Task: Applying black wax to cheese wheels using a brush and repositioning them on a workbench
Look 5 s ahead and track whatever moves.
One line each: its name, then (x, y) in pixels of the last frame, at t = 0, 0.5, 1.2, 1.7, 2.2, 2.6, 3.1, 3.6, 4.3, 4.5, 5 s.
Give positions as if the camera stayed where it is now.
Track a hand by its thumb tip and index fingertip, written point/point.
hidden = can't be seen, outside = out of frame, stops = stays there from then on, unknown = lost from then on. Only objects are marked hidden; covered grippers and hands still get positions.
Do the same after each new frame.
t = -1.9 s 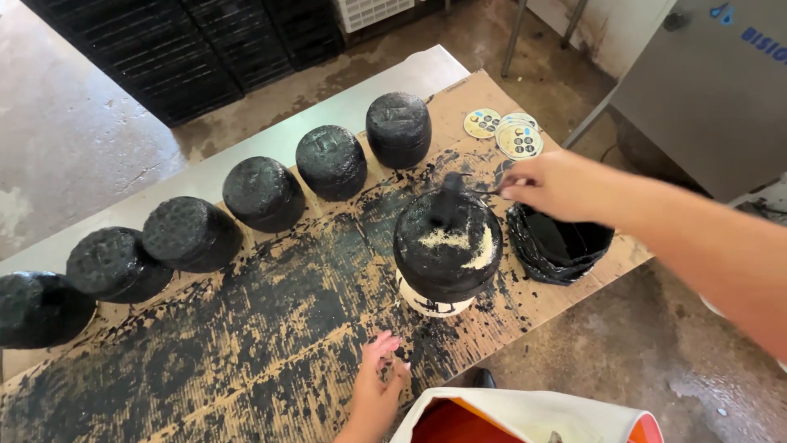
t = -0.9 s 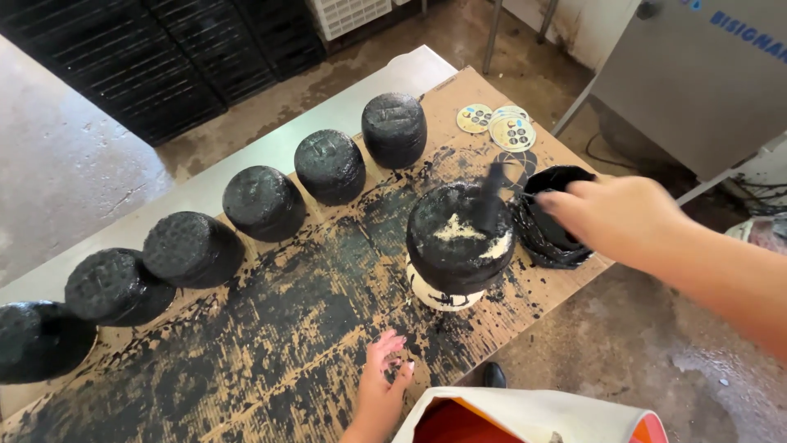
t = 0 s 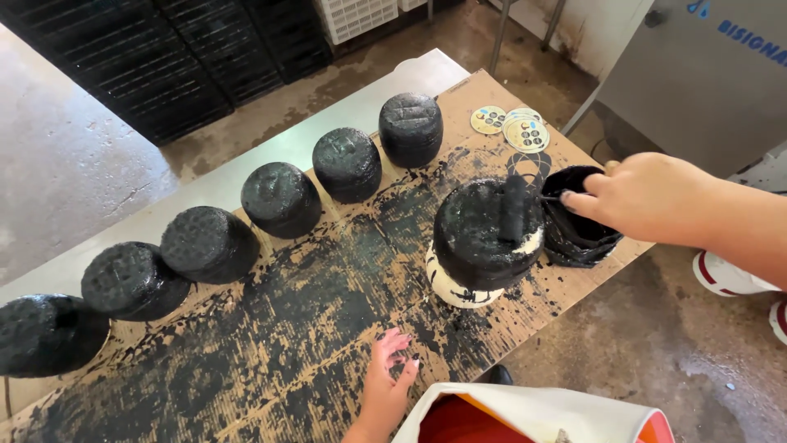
small paint roller: (514, 207) (463, 241) (527, 264) (539, 246) (534, 243) (507, 249) (572, 234) (537, 268) (469, 280) (474, 280) (548, 217)
left hand: (415, 356)/(404, 334) (405, 364)/(391, 335) (396, 370)/(385, 341) (403, 368)/(391, 340) (412, 367)/(396, 338) (426, 362)/(408, 338) (423, 372)/(409, 348) (405, 393)/(390, 360) (391, 393)/(381, 362) (395, 388)/(385, 356) (410, 391)/(391, 360)
right hand: (616, 200)/(575, 198) (546, 250)/(508, 238) (602, 276)/(592, 265) (613, 257)/(600, 247) (596, 277)/(592, 266) (570, 284)/(573, 282) (621, 281)/(613, 272) (594, 291)/(576, 290) (536, 311)/(515, 307) (540, 311)/(519, 306) (608, 236)/(588, 236)

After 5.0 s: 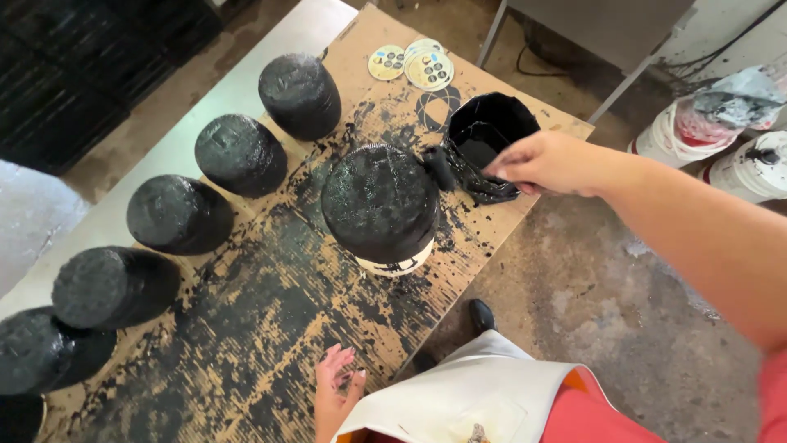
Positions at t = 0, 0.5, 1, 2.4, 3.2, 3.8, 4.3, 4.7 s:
small paint roller: (440, 169) (454, 214) (366, 255) (501, 195) (375, 129) (352, 151) (463, 207) (442, 206)
left hand: (360, 372)/(338, 345) (364, 376)/(343, 354) (345, 395)/(327, 369) (360, 355)/(340, 339) (387, 343)/(364, 336) (403, 330)/(382, 321) (410, 330)/(389, 326) (413, 332)/(389, 327)
right hand: (501, 175)/(485, 178) (504, 242)/(510, 252) (413, 289)/(406, 278) (561, 232)/(546, 226) (441, 132)/(431, 132) (424, 136)/(412, 135) (518, 216)/(505, 216) (492, 226)/(479, 224)

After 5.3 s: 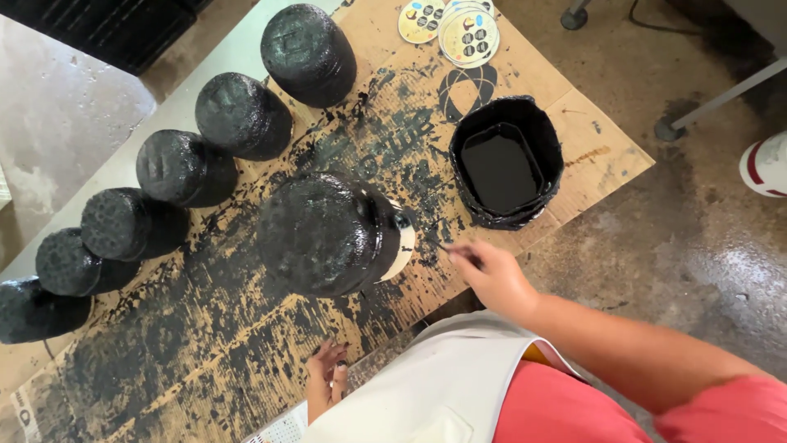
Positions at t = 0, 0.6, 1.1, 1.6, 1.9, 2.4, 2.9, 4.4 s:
small paint roller: (403, 223) (389, 283) (524, 161) (511, 199) (519, 199) (513, 199) (510, 205) hidden
black waxed cheese wheel: (326, 234) (326, 234) (326, 234) (326, 234) (326, 234) (326, 234) (326, 234) (331, 260)
left hand: (338, 362)/(330, 340) (347, 356)/(338, 333) (345, 351)/(336, 334) (304, 342)/(314, 321) (271, 308)/(303, 284) (260, 288)/(299, 259) (259, 280)/(300, 252) (257, 288)/(299, 270)
right hand: (454, 258)/(445, 251) (447, 306)/(437, 298) (556, 232)/(555, 214) (522, 251)/(529, 233) (525, 253)/(531, 232) (520, 250)/(528, 230) (523, 257)/(532, 240) (395, 194)/(387, 212)

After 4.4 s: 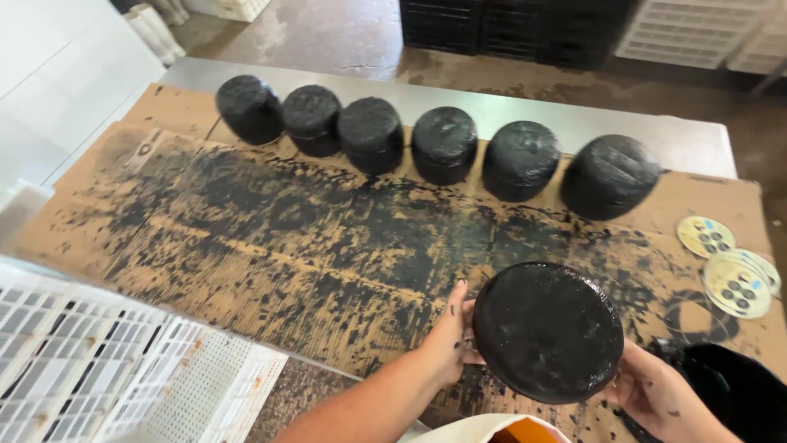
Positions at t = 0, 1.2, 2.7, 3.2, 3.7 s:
black waxed cheese wheel: (547, 332) (170, 157) (209, 108) stops
left hand: (461, 283)/(493, 303) (148, 149)/(166, 154) (175, 118)/(194, 130) (175, 108)/(192, 118) (174, 219)/(177, 216)
right hand: (616, 337)/(587, 338) (217, 168)/(217, 170) (236, 139)/(237, 138) (222, 148)/(227, 149) (259, 244)/(264, 231)

